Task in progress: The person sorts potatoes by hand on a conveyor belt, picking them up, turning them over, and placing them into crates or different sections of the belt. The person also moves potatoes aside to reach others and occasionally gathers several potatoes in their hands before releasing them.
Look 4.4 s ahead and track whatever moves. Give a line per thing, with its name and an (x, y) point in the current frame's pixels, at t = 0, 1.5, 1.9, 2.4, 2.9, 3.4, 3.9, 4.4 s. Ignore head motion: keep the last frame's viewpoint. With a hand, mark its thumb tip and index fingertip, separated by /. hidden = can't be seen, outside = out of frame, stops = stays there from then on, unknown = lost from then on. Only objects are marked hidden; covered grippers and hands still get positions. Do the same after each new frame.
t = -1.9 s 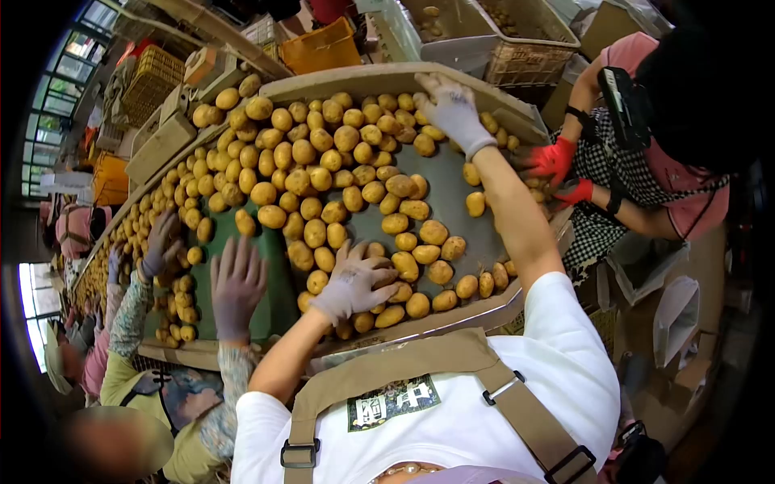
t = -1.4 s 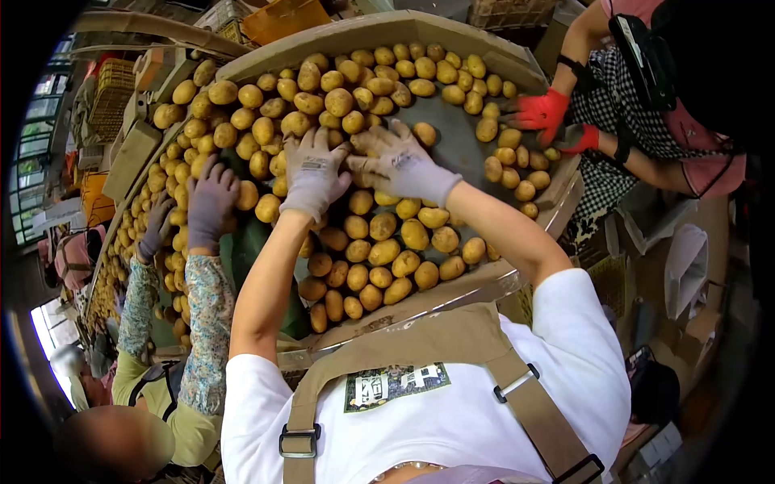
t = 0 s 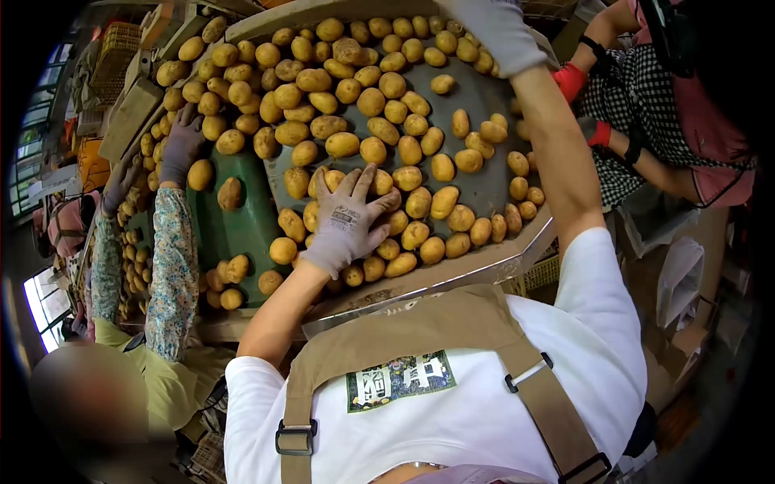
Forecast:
left hand: (384, 228)/(395, 193) (346, 201)/(342, 166) (335, 136)/(333, 122) (309, 204)/(302, 174) (322, 196)/(318, 165) (333, 196)/(326, 163) (326, 222)/(326, 189) (311, 257)/(309, 232)
right hand: outside (365, 82)/(369, 48) (373, 160)/(360, 139) (412, 104)/(405, 87) (341, 126)/(344, 98) outside (411, 224)/(400, 198) (438, 201)/(436, 160)

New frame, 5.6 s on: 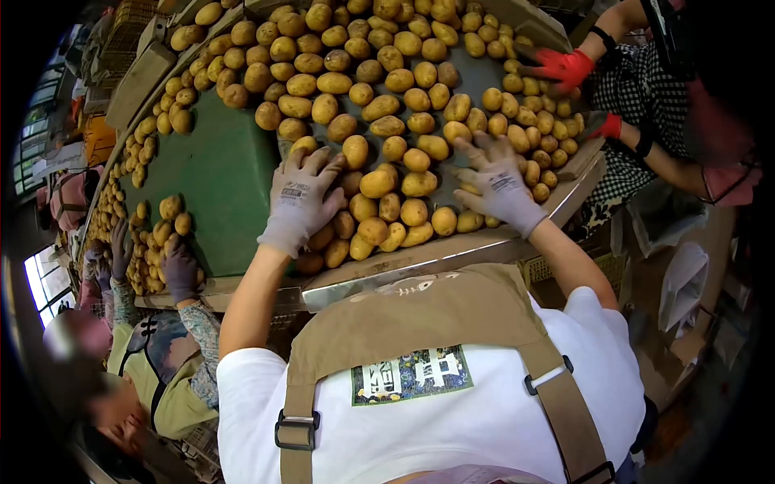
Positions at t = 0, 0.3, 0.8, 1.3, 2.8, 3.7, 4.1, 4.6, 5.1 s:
left hand: (339, 192)/(341, 160) (341, 200)/(333, 178) (340, 198)/(332, 182) (334, 125)/(328, 96) (337, 146)/(332, 119) (309, 183)/(309, 172) (350, 159)/(339, 140) (313, 182)/(304, 179) (324, 183)/(319, 172)
right hand: (464, 187)/(453, 164) (443, 163)/(425, 145) (394, 62)/(392, 19) (360, 70)/(359, 66) (328, 41)/(325, 18) (337, 124)/(338, 104) (341, 57)/(332, 43) (355, 84)/(342, 66) (365, 63)/(365, 44)

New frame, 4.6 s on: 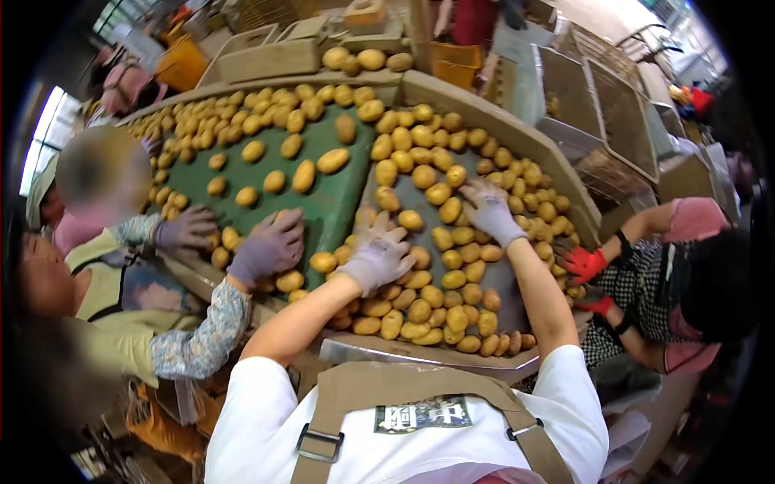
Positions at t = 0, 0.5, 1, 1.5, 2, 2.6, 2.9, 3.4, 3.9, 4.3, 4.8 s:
left hand: (413, 258)/(401, 250) (420, 263)/(413, 252) (421, 274)/(417, 259) (424, 277)/(420, 263) (450, 209)/(454, 188) (409, 283)/(424, 255) (414, 285)/(423, 258) (297, 208)/(288, 181) (339, 188)/(327, 134) (430, 248)/(436, 229) (434, 251)/(436, 228)
right hand: (465, 204)/(462, 185) (474, 191)/(479, 177) (572, 204)/(550, 183) (579, 158)/(604, 143) (520, 203)/(531, 186) (511, 233)/(514, 224) (470, 243)/(480, 218) (474, 244)/(485, 220) (510, 214)/(514, 202) (488, 221)/(496, 203) (452, 177)/(451, 157)

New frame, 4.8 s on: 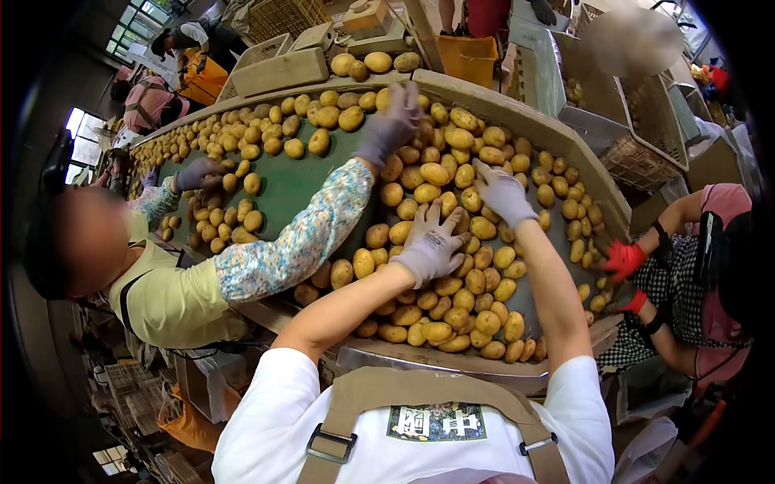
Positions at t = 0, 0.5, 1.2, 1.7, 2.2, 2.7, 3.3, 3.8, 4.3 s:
yellow oval potato: hidden (493, 205) (458, 237) (520, 191) (675, 136) hidden hidden hidden hidden
left hand: (462, 256)/(465, 234) (461, 235)/(458, 195) (441, 214)/(459, 207) (248, 204)/(248, 173) (449, 249)/(454, 212) (436, 238)/(423, 232) (423, 240)/(436, 213) (420, 255)/(433, 234) (414, 263)/(426, 238)
right hand: (479, 182)/(478, 161) (506, 199)/(493, 188) (479, 214)/(460, 253) (538, 179)/(499, 164) (617, 126)/(636, 87) (523, 238)/(517, 224) (489, 200)/(506, 174) (537, 213)/(543, 192) (524, 221)/(527, 213)

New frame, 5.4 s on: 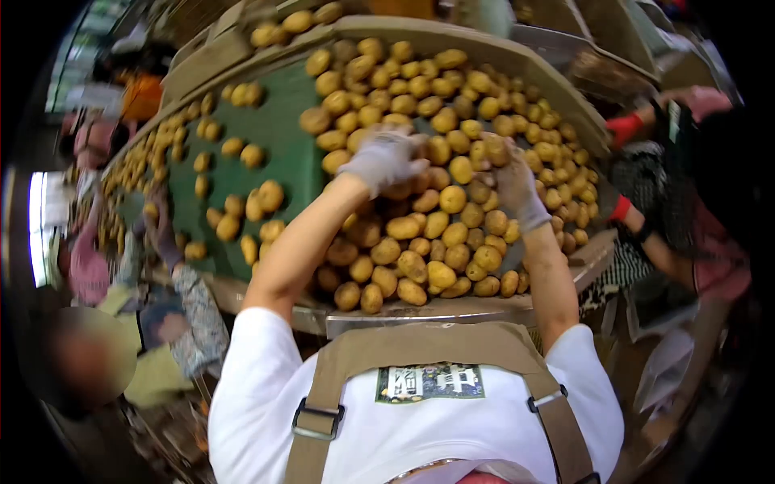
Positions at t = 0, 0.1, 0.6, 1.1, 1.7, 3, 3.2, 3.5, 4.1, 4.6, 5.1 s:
brown blemished potato: (495, 150) (496, 158) (472, 154) (488, 152) (507, 137) (476, 153) (503, 139) hidden hidden hidden hidden
left hand: (426, 166)/(420, 146) (421, 185)/(422, 159) (296, 197)/(290, 179) (400, 196)/(397, 167) (418, 201)/(418, 164) (413, 194)/(405, 181) (412, 199)/(408, 181) (417, 169)/(411, 147) (425, 211)/(413, 200) (399, 216)/(395, 204) (406, 217)/(410, 194)
right hand: (508, 139)/(484, 138) (507, 151)/(490, 145) (466, 157)/(461, 137) (499, 140)/(482, 128) (530, 132)/(493, 117) (466, 165)/(468, 135) (498, 144)/(504, 124) (441, 162)/(445, 132) (517, 180)/(527, 122) (466, 216)/(457, 188) (522, 137)/(529, 122)

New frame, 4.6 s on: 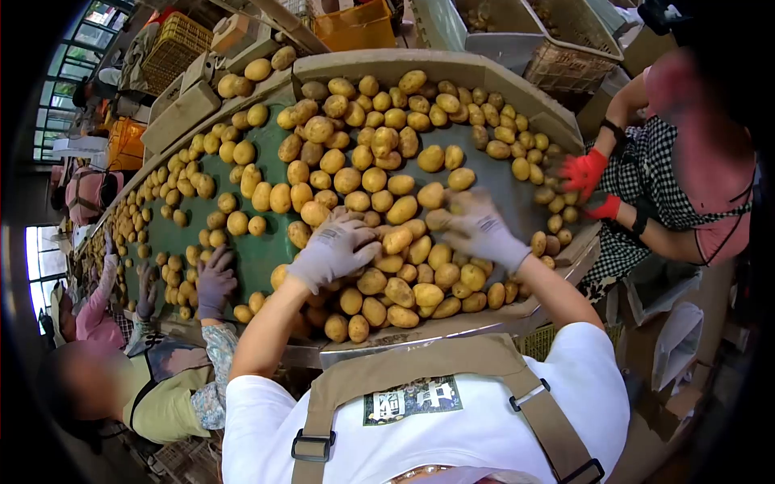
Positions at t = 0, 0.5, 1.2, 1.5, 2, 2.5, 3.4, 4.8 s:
left hand: (377, 248)/(375, 237) (384, 249)/(386, 225) (362, 262)/(365, 237) (393, 293)/(393, 269) (386, 342)/(395, 311) (259, 335)/(259, 325) (227, 347)/(227, 347) (171, 311)/(165, 304)
right hand: (447, 238)/(434, 213) (494, 151)/(500, 133) (481, 280)/(471, 250) (529, 299)/(527, 294) (536, 300)/(534, 302) (542, 288)/(534, 293) (197, 296)/(189, 268) (242, 307)/(217, 262)

